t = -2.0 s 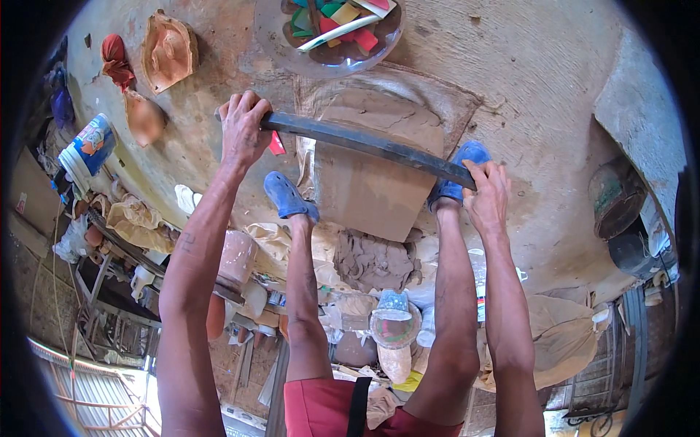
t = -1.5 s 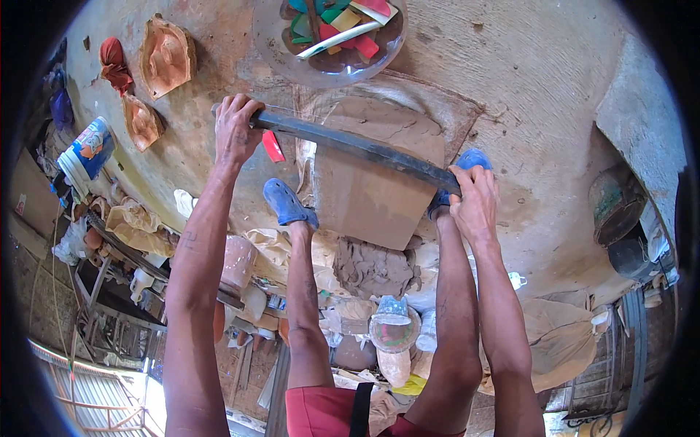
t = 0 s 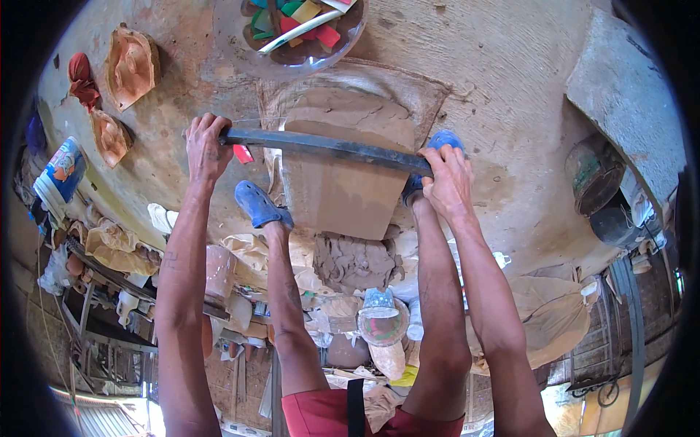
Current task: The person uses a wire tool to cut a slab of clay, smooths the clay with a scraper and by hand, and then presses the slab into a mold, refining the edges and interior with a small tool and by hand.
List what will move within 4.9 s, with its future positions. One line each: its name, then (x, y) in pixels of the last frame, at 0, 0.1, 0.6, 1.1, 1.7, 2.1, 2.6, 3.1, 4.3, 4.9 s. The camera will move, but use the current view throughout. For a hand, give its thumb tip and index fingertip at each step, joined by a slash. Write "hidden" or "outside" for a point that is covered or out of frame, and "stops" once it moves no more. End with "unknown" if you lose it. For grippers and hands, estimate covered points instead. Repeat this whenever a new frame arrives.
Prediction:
dark bow-shaped wire clay cutter: (326, 146) (320, 147) (329, 127) (331, 156) (322, 229) (319, 244) (323, 245) (343, 200) (469, 100) (469, 100)
brown clay slab: (346, 175) (346, 175) (346, 175) (346, 175) (346, 175) (346, 175) (346, 175) (346, 175) (344, 178) (336, 205)
left hand: (224, 141)/(228, 125) (224, 138)/(226, 124) (232, 121)/(235, 107) (239, 147)/(242, 135) (261, 209)/(262, 198) (267, 226)/(267, 214) (271, 228)/(270, 217) (260, 258)/(231, 256) (342, 246)/(329, 231) (331, 251)/(349, 225)
right hand: (427, 179)/(423, 153) (426, 181)/(422, 156) (438, 162)/(438, 147) (433, 183)/(434, 167) (415, 237)/(416, 224) (407, 250)/(409, 238) (407, 247)/(410, 235) (437, 264)/(444, 253) (376, 228)/(385, 222) (377, 253)/(387, 243)

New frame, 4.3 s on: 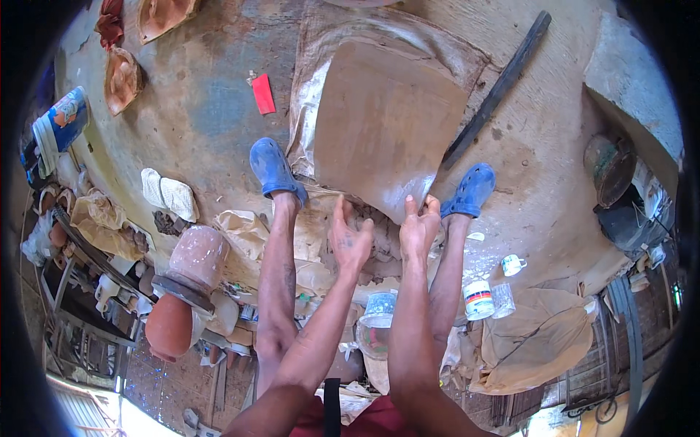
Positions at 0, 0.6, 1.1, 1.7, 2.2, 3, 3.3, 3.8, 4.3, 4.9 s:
brown clay slab: (383, 129) (384, 139) (456, 278) (220, 309) (158, 13) outside outside (178, 12) (169, 3) (169, 3)
red plastic scraper: (264, 94) (264, 94) (264, 94) (264, 94) (264, 94) (264, 94) (264, 94) (264, 94) (279, 96) (446, 85)
left hand: (366, 217)/(350, 202) (359, 214)/(389, 175) (363, 334)/(411, 271) (191, 355)/(197, 323) (117, 40)/(132, 28) (151, 10)/(158, 5) (154, 14)/(160, 12) (135, 27)/(115, 34) (177, 135)/(171, 116) (283, 202)/(287, 166)
right hand: (409, 197)/(418, 192) (425, 205)/(433, 199) (539, 268)/(494, 240) (347, 225)/(337, 201) outside outside outside outside (281, 109)/(285, 100) (428, 100)/(430, 103)

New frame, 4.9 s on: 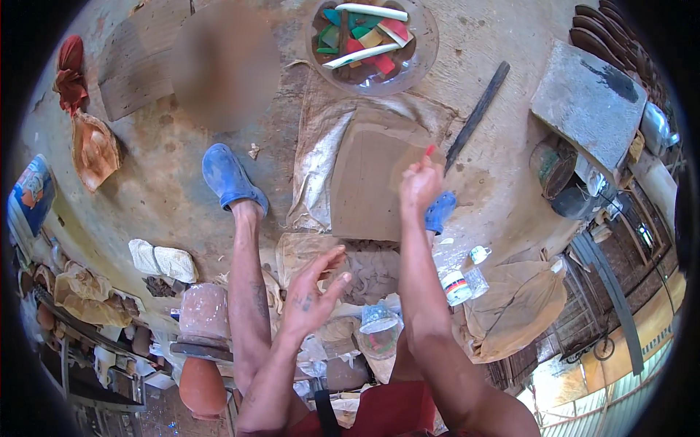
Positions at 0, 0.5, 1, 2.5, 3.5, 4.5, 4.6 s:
red plastic scraper: (430, 151) (360, 138) (340, 248) (394, 221) (413, 231) (256, 139) (256, 139)
left hand: (345, 277)/(337, 248) (342, 262)/(332, 237) (312, 237)/(306, 219) (329, 237)/(323, 221) (333, 234)/(330, 220) (329, 226)/(317, 205) (340, 225)/(330, 204)
right hand: (415, 163)/(416, 164) (378, 149)/(372, 134) (352, 253)/(349, 243) (404, 233)/(401, 222) (402, 241)/(405, 239) (433, 170)/(445, 167) (436, 170)/(447, 167)

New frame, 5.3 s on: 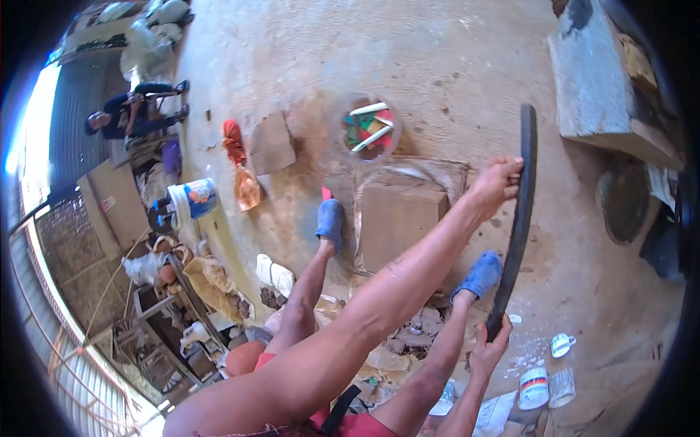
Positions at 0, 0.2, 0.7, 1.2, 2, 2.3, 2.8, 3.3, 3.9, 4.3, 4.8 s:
dark bow-shaped wire clay cutter: (523, 219) (530, 219) (500, 216) (493, 171) (365, 204) (375, 195) (362, 189) (364, 186) (369, 191) (366, 194) (366, 207)
left hand: (519, 155)/(521, 162) (523, 160)/(526, 169) (483, 138)/(493, 148) (483, 303)/(488, 303) (338, 209)/(342, 195) (338, 203)/(341, 192) (330, 199)/(333, 188) (330, 193)/(337, 182) (330, 201)/(337, 190) (330, 198)/(336, 188) (335, 209)/(339, 199)
right hand: (482, 324)/(500, 313) (497, 327)/(518, 312) (498, 338)/(521, 323) (497, 307)/(516, 287) (465, 236)/(470, 218) (469, 225)/(470, 208) (467, 227)/(459, 203) (461, 227)/(455, 204) (461, 228)/(454, 207) (461, 231)/(455, 215) (467, 240)/(466, 227)

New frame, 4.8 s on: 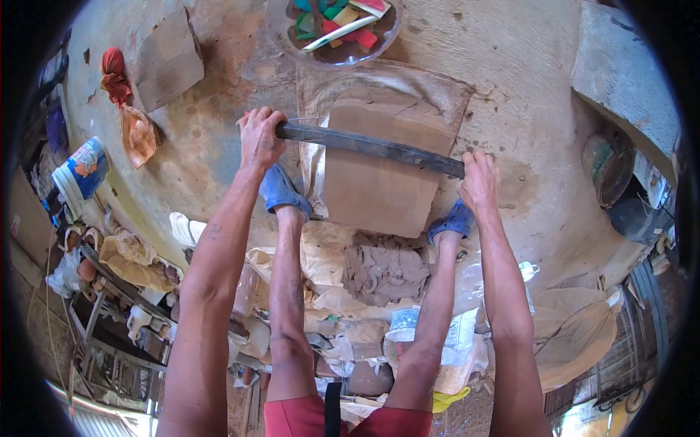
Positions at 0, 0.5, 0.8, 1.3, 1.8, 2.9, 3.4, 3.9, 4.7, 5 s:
dark bow-shaped wire clay cutter: (370, 146) (367, 194) (363, 226) (365, 241) (363, 245) (494, 69) stops
brown clay slab: (385, 175) (385, 175) (385, 175) (385, 175) (385, 175) (385, 175) (385, 173) (389, 178) (377, 184) (374, 398)
left hand: (276, 138)/(283, 122) (289, 181)/(294, 169) (300, 214)/(302, 200) (303, 235)/(307, 218) (303, 238)/(306, 224) (364, 229)/(357, 224) (362, 229)/(360, 225) (368, 219)/(373, 224) (372, 240)/(393, 210) (368, 344)/(387, 299)
right hand: (467, 179)/(467, 164) (456, 220)/(456, 205) (446, 246)/(447, 232) (443, 255)/(444, 241) (442, 255)/(441, 241) (471, 180)/(489, 176) (409, 225)/(426, 221) (410, 229)/(421, 223) (426, 227)/(447, 214) (532, 274)/(528, 224)

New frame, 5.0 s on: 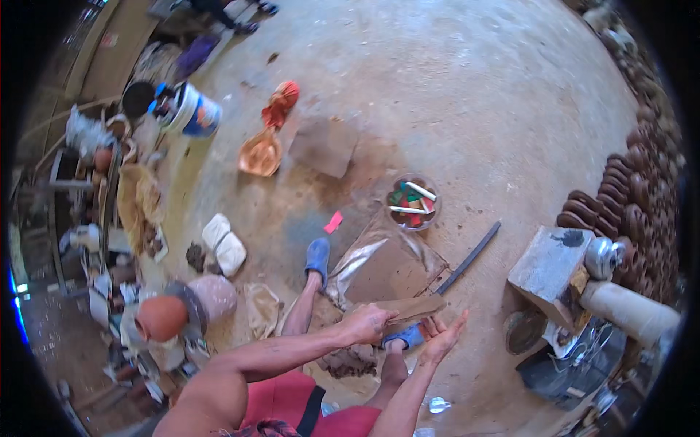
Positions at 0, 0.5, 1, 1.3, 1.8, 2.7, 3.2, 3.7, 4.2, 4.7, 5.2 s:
brown clay slab: (405, 310) (268, 283) (196, 226) (187, 192) (200, 153) (270, 155) (274, 155) (277, 185) (285, 186) stops
small orange mold: (261, 154) (261, 154) (261, 154) (261, 154) (261, 154) (261, 154) (261, 154) (292, 160) (308, 164) (308, 164) hidden
left hand: (376, 329)/(395, 310) (239, 317)/(246, 304) (196, 246)/(198, 242) (183, 213)/(187, 206) (190, 172)/(200, 167) (256, 157)/(260, 152) (256, 155)/(258, 149) (262, 172)/(268, 164) (274, 162)/(282, 155) (261, 124)/(272, 116) (188, 161)/(195, 143)
right hand: (453, 313)/(455, 309) (322, 273)/(313, 272) (215, 206)/(226, 197) (202, 170)/(214, 163) (225, 154)/(235, 153) (291, 160)/(298, 160) (293, 162)/(305, 160) (294, 201)/(304, 200) (309, 208)/(325, 213) (303, 176)/(313, 160) (289, 179)/(301, 162)

